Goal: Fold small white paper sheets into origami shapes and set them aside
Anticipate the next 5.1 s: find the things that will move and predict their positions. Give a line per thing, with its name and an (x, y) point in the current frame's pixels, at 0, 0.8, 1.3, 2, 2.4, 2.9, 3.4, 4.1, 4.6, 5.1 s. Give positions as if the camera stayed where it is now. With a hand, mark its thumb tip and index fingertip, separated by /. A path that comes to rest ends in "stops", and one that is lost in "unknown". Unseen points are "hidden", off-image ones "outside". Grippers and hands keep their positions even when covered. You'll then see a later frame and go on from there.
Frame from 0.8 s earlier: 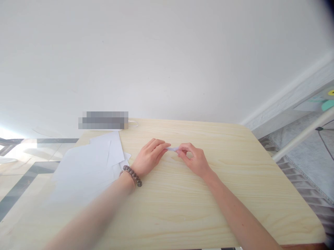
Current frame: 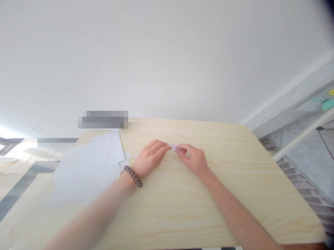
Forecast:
small folded white paper: (173, 147) (170, 144) (174, 148) (173, 145) (171, 146) (168, 146) (163, 158) (160, 164) stops
left hand: (166, 153)/(173, 148) (166, 150)/(167, 143) (168, 153)/(172, 150) (166, 152)/(170, 147) (166, 151)/(165, 148) (166, 150)/(165, 142) (170, 152)/(169, 154) (169, 155)/(170, 159) stops
right hand: (179, 152)/(176, 148) (182, 151)/(177, 146) (179, 152)/(175, 149) (181, 150)/(177, 148) (183, 149)/(178, 147) (182, 149)/(180, 145) (177, 157)/(173, 155) (174, 160)/(173, 162) (176, 160)/(176, 172) (175, 161)/(176, 170)

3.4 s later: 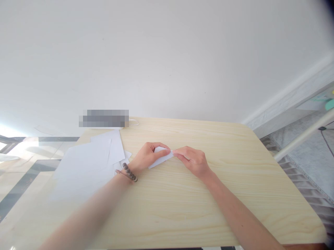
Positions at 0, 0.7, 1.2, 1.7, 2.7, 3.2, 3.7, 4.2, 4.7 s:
small folded white paper: (163, 157) (161, 164) (161, 165) (160, 166) (173, 146) (176, 148) stops
left hand: (170, 151)/(170, 153) (170, 154)/(170, 158) (170, 157)/(171, 160) (170, 156)/(171, 160) (168, 150)/(167, 142) (166, 148)/(163, 146) (167, 150)/(167, 145) (168, 152)/(169, 152) (168, 152)/(169, 152)
right hand: (178, 156)/(174, 154) (174, 160)/(174, 161) (177, 160)/(176, 171) (176, 160)/(176, 169) (185, 148)/(183, 153) (182, 150)/(182, 147) (181, 152)/(181, 151) (180, 153)/(179, 151) (180, 153)/(177, 151)

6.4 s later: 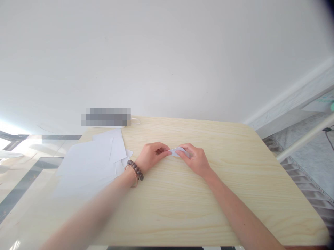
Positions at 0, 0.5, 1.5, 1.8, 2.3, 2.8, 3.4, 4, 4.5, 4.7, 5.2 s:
small folded white paper: (177, 151) (177, 150) (175, 146) (174, 146) (172, 150) (170, 154) (169, 158) (169, 160) (174, 148) stops
left hand: (171, 152)/(171, 154) (171, 152)/(169, 156) (170, 150)/(170, 159) (171, 149)/(170, 158) (171, 152)/(169, 161) (172, 154)/(168, 163) (170, 149)/(169, 157) (171, 151)/(171, 156) (170, 152)/(173, 160) (170, 152)/(172, 160) (174, 158)/(172, 138)
right hand: (179, 152)/(179, 150) (179, 151)/(179, 148) (184, 146)/(178, 150) (184, 147)/(179, 149) (180, 151)/(176, 154) (178, 153)/(176, 158) (178, 154)/(180, 164) (177, 155)/(180, 165) (183, 147)/(182, 153) (184, 147)/(182, 152) (181, 151)/(179, 149)

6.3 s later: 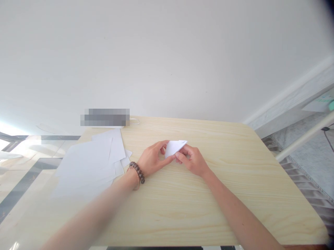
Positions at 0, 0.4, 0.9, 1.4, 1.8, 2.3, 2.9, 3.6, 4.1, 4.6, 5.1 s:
small folded white paper: (174, 147) (177, 148) (171, 154) (167, 156) (166, 157) (167, 156) (170, 157) (168, 156) (168, 157) (172, 153) (172, 153)
left hand: (174, 156)/(171, 143) (174, 157)/(171, 142) (168, 145)/(168, 158) (167, 145)/(166, 156) (165, 145)/(168, 155) (165, 145)/(169, 147) (166, 147)/(168, 148) (167, 146)/(168, 148) (167, 147)/(168, 149) (170, 153)/(172, 150) (169, 152)/(172, 155)
right hand: (177, 154)/(176, 156) (178, 151)/(178, 151) (174, 156)/(174, 156) (179, 155)/(173, 153) (179, 156)/(173, 154) (177, 159)/(173, 151) (178, 155)/(174, 151) (175, 151)/(174, 153) (174, 152)/(176, 157) (178, 148)/(180, 154) (179, 148)/(181, 155)

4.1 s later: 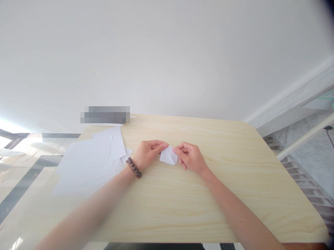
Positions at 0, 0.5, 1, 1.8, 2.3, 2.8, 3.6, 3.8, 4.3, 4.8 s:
left hand: (168, 145)/(168, 148) (171, 151)/(172, 148) (170, 150)/(173, 153) (168, 147)/(169, 150) (169, 148)/(170, 151) (171, 152)/(171, 147) (168, 146)/(175, 158) (171, 152)/(172, 160) (171, 156)/(172, 164) (169, 149)/(170, 154)
right hand: (175, 150)/(176, 155) (179, 147)/(180, 152) (180, 146)/(182, 153) (174, 154)/(181, 162) (173, 155)/(178, 163) (176, 151)/(179, 159) (177, 150)/(180, 159) (177, 150)/(180, 160) (176, 151)/(178, 159) (173, 155)/(179, 162)

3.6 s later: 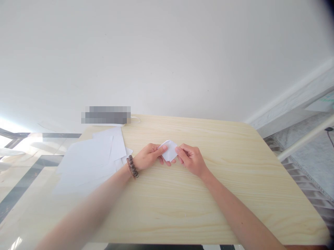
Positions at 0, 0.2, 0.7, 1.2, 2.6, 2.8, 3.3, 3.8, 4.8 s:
small folded white paper: (169, 151) (169, 151) (169, 154) (167, 159) (171, 152) stops
left hand: (168, 147)/(175, 159) (171, 153)/(173, 161) (172, 156)/(172, 165) (170, 150)/(171, 155) (172, 158)/(168, 152) (172, 158)/(168, 152) (174, 161)/(168, 151) (172, 158)/(169, 152) (170, 155)/(174, 153)
right hand: (178, 150)/(181, 160) (177, 151)/(181, 160) (177, 152)/(179, 160) (174, 155)/(180, 163) (177, 154)/(174, 146) (176, 154)/(174, 146) (180, 157)/(177, 148) (181, 153)/(176, 151) (179, 153)/(176, 153)

